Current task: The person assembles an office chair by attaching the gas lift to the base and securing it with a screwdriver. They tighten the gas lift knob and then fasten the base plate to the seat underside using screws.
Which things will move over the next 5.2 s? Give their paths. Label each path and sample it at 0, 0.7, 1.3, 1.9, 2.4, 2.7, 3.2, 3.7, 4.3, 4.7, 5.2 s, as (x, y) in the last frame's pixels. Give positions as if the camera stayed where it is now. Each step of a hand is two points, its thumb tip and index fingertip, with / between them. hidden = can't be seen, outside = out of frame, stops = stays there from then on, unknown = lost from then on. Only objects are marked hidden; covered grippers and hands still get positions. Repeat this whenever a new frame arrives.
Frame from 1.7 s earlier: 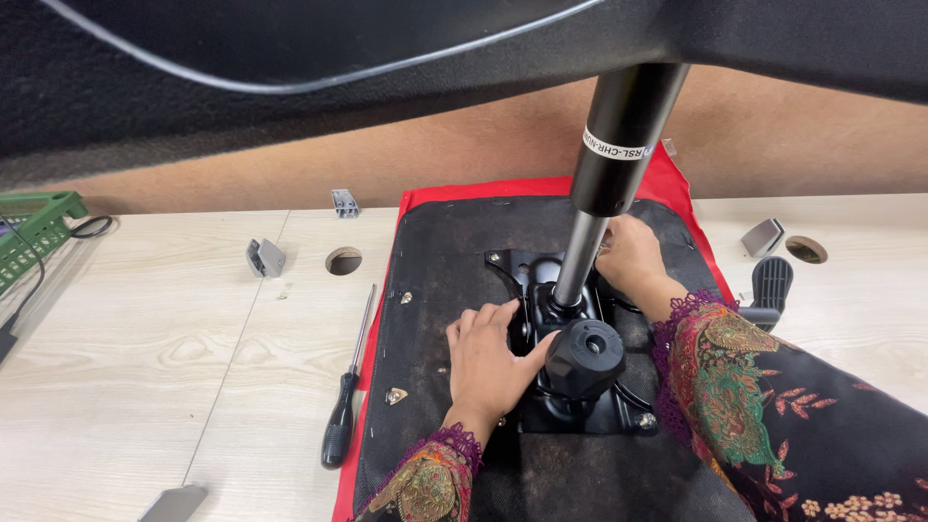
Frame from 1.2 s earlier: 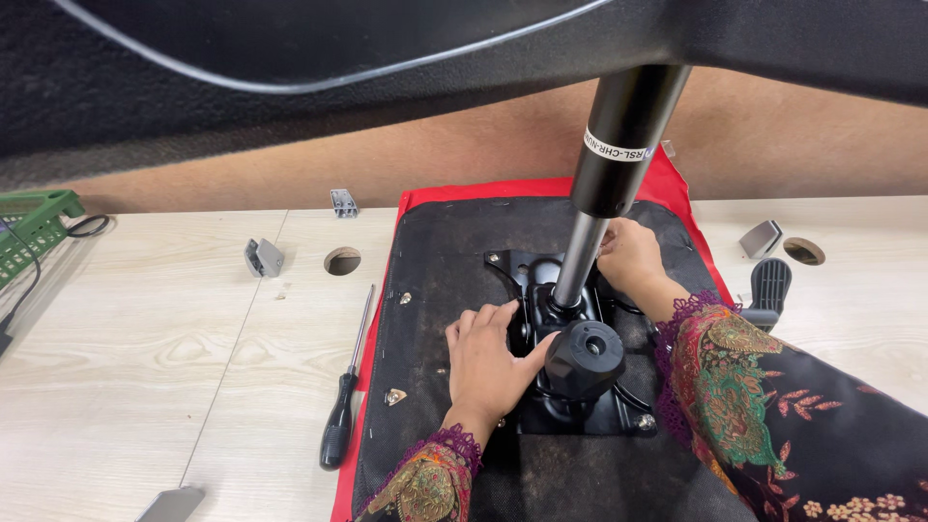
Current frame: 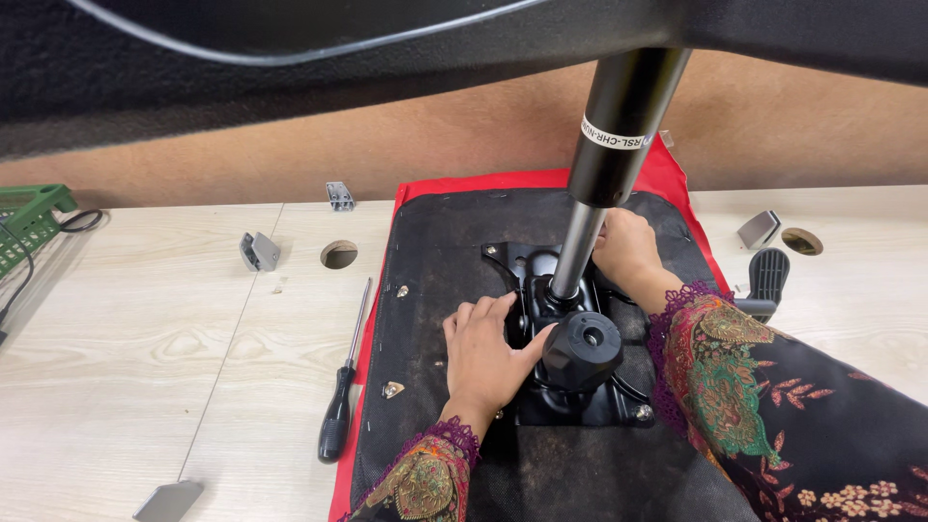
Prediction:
black-handled screwdriver: hidden hidden hidden hidden (667, 339) (667, 339) (667, 339) (667, 339) (680, 368) (748, 368) (634, 235)
small metal screw: hidden hidden hidden hidden (621, 206) (670, 219) (638, 350) stops
right hand: (597, 235)/(598, 230) (597, 236)/(600, 233) (600, 235)/(599, 230) (602, 236)/(600, 230) (630, 207)/(630, 204) (676, 214)/(685, 216) (639, 338)/(644, 332) (623, 343)/(624, 334) (667, 386)/(696, 351) (735, 304)/(760, 274) (630, 204)/(671, 128)

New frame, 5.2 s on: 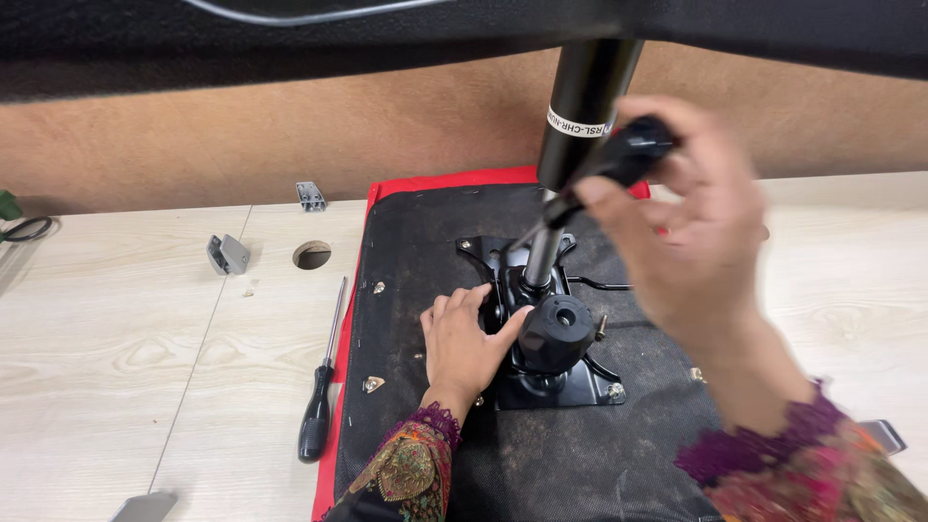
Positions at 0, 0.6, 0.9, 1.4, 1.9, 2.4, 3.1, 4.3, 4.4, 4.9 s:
black-handled screwdriver: (583, 190) (445, 159) (446, 148) (446, 157) (449, 161) (441, 161) (440, 162) (437, 164) (428, 168) (414, 175)
left hand: (527, 314)/(485, 291) (483, 263)/(442, 240) (483, 258)/(447, 237) stops
right hand: (583, 175)/(615, 107) (444, 165)/(448, 120) (445, 165)/(449, 120) (449, 162)/(451, 114) (458, 156)/(465, 115) (454, 153)/(462, 113) (456, 157)/(448, 114) (464, 140)/(453, 115) (450, 142)/(448, 119) (458, 145)/(450, 121)

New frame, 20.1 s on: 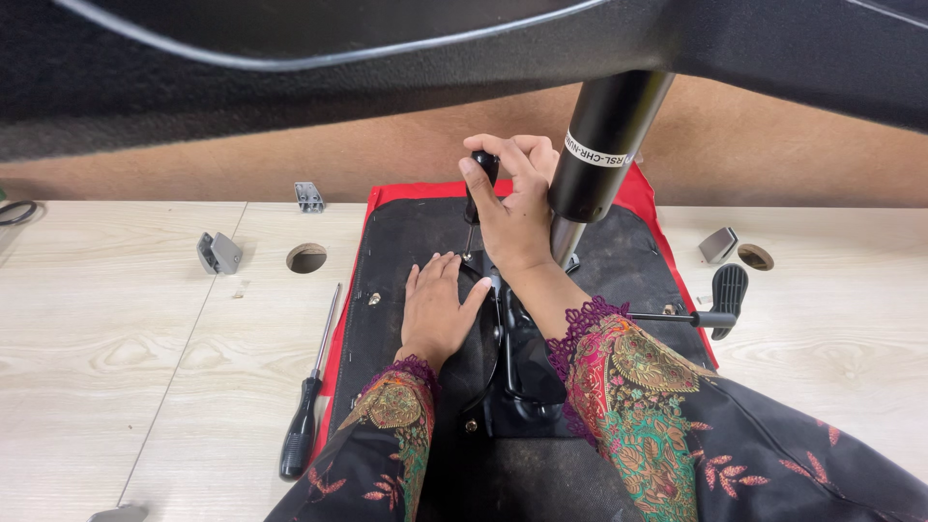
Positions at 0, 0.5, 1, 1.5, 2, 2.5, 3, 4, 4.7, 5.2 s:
right hand: (465, 164)/(470, 147) (470, 167)/(471, 148) (485, 165)/(472, 148) (489, 161)/(475, 141) (492, 159)/(476, 138) (486, 158)/(477, 136) (477, 160)/(474, 145) (472, 162)/(475, 148) (485, 163)/(476, 143) (473, 159)/(474, 146)

